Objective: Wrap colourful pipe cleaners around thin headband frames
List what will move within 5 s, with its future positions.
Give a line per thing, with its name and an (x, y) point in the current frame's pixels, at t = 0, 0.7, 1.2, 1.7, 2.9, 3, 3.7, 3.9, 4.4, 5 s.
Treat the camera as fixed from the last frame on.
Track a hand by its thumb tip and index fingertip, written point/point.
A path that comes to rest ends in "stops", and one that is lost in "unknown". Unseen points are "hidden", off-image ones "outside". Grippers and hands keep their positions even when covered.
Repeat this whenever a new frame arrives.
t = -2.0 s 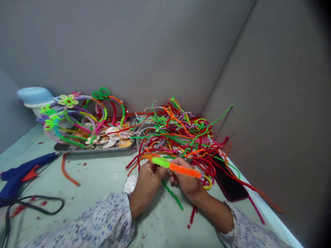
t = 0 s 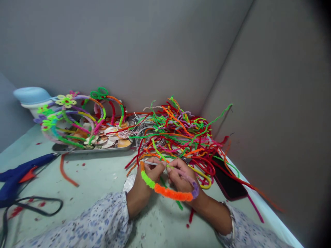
headband wrapped in orange, lime and purple pipe cleaners: (170, 193) (170, 199) (170, 194) (170, 199) (175, 190) (175, 192) (174, 192) (174, 192) (174, 192) (186, 181)
lime green pipe cleaner: (159, 153) (158, 153) (159, 156) (159, 155) (170, 165) (170, 165) (170, 163) (169, 163) (170, 160) hidden
left hand: (166, 163)/(163, 171) (166, 161)/(163, 171) (165, 165)/(163, 173) (165, 164)/(162, 171) (166, 164)/(169, 161) (166, 163)/(169, 162) (166, 162)/(169, 163) (166, 162)/(169, 166) (167, 163)/(167, 164) (168, 164)/(170, 161)
right hand: (169, 169)/(169, 172) (169, 168)/(170, 171) (168, 169)/(169, 172) (169, 169)/(169, 172) (171, 165)/(171, 168) (171, 165)/(171, 168) (170, 164)/(171, 167) (171, 164)/(172, 167) (173, 161)/(173, 165) (177, 161)/(177, 167)

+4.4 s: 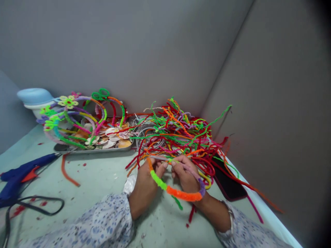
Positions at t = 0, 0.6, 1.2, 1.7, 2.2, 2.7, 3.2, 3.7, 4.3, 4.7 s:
headband wrapped in orange, lime and purple pipe cleaners: (174, 192) (186, 181) (175, 181) (175, 167) (174, 168) (174, 169) (172, 165) (173, 171) (175, 158) (175, 154)
left hand: (167, 164)/(167, 164) (168, 164)/(170, 161) (168, 165)/(173, 164) (166, 165)/(171, 166) (165, 168)/(169, 169) (167, 166)/(171, 170) (166, 166)/(168, 170) (169, 165)/(169, 170) (167, 164)/(170, 172) (168, 163)/(168, 173)
right hand: (173, 161)/(173, 165) (176, 162)/(177, 167) (171, 165)/(173, 168) (171, 166)/(172, 166) (171, 169)/(173, 169) (172, 166)/(173, 167) (170, 168)/(172, 168) (171, 166)/(172, 167) (170, 165)/(170, 171) (171, 166)/(169, 171)

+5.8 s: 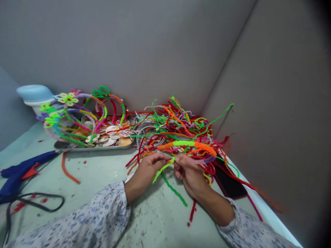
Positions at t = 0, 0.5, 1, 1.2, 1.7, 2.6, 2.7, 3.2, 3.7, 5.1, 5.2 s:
headband wrapped in orange, lime and purple pipe cleaners: (189, 144) (186, 144) (184, 143) (184, 144) (182, 147) (180, 157) (179, 156) (175, 157) (172, 172) (170, 175) (169, 180)
lime green pipe cleaner: (162, 170) (160, 172) (160, 173) (161, 175) (163, 170) hidden hidden hidden (160, 160) (158, 155) (158, 155)
left hand: (168, 161)/(172, 159) (172, 164)/(172, 159) (173, 164)/(172, 162) (173, 165)/(173, 164) (173, 166)/(171, 166) (174, 164)/(175, 166) (174, 163)/(176, 165) (170, 164)/(171, 166) (164, 164)/(163, 168) stops
right hand: (176, 160)/(177, 165) (173, 161)/(175, 167) (172, 161)/(174, 168) (172, 162)/(173, 167) (172, 163)/(173, 168) (171, 161)/(171, 173) (171, 161)/(171, 173) (170, 165)/(172, 176) (169, 165)/(170, 167) stops

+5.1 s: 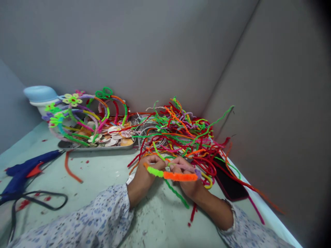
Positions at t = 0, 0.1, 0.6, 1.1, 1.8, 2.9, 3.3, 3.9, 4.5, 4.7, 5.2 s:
headband wrapped in orange, lime and purple pipe cleaners: (171, 176) (170, 181) (170, 195) (169, 200) (174, 199) (177, 201) (178, 211) (180, 203) (178, 209) stops
lime green pipe cleaner: (160, 156) (160, 156) (159, 155) (160, 157) (162, 155) (173, 162) stops
left hand: (165, 165)/(164, 170) (166, 163)/(163, 170) (168, 161)/(166, 169) (167, 163)/(164, 170) (166, 160)/(164, 164) (170, 163)/(172, 162) (171, 163)/(173, 163) (172, 163)/(173, 160) (171, 163)/(173, 162) (171, 163)/(172, 163) (172, 163)/(172, 166)
right hand: (171, 165)/(172, 169) (171, 166)/(172, 170) (172, 165)/(172, 169) (171, 168)/(171, 170) (173, 163)/(174, 167) (174, 163)/(175, 167) stops

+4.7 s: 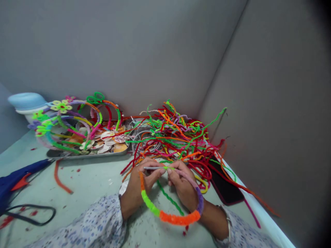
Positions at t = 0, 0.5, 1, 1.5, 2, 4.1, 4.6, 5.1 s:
headband wrapped in orange, lime and purple pipe cleaners: (171, 218) (171, 218) (173, 189) (169, 177) (168, 169) (176, 168) (177, 156) (175, 154)
lime green pipe cleaner: (167, 167) (166, 168) (160, 176) (154, 186) (153, 186) (157, 183) (160, 180) (161, 179)
left hand: (164, 169)/(165, 169) (164, 170)/(165, 172) (163, 171)/(166, 177) (162, 173)/(163, 179) (163, 171)/(164, 179) (160, 170)/(165, 176) (164, 171)/(162, 164) (166, 172)/(164, 168)

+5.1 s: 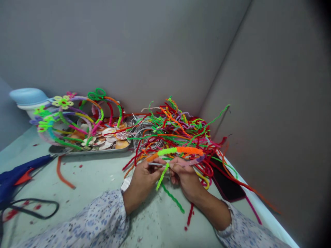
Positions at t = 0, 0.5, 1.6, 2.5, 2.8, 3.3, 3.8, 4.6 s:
headband wrapped in orange, lime and purple pipe cleaners: (177, 150) (175, 162) (172, 170) (169, 170) (171, 167) (170, 169) stops
lime green pipe cleaner: (163, 176) (163, 170) (160, 159) (156, 158) stops
left hand: (168, 168)/(166, 165) (164, 167)/(164, 169) (163, 171)/(163, 171) (162, 170)/(160, 176) (162, 168)/(160, 176) (162, 171)/(161, 177) stops
right hand: (170, 164)/(171, 171) (170, 166)/(171, 179) (169, 167)/(169, 171) (168, 170)/(169, 173) (169, 169)/(170, 174) (170, 171)/(170, 175) stops

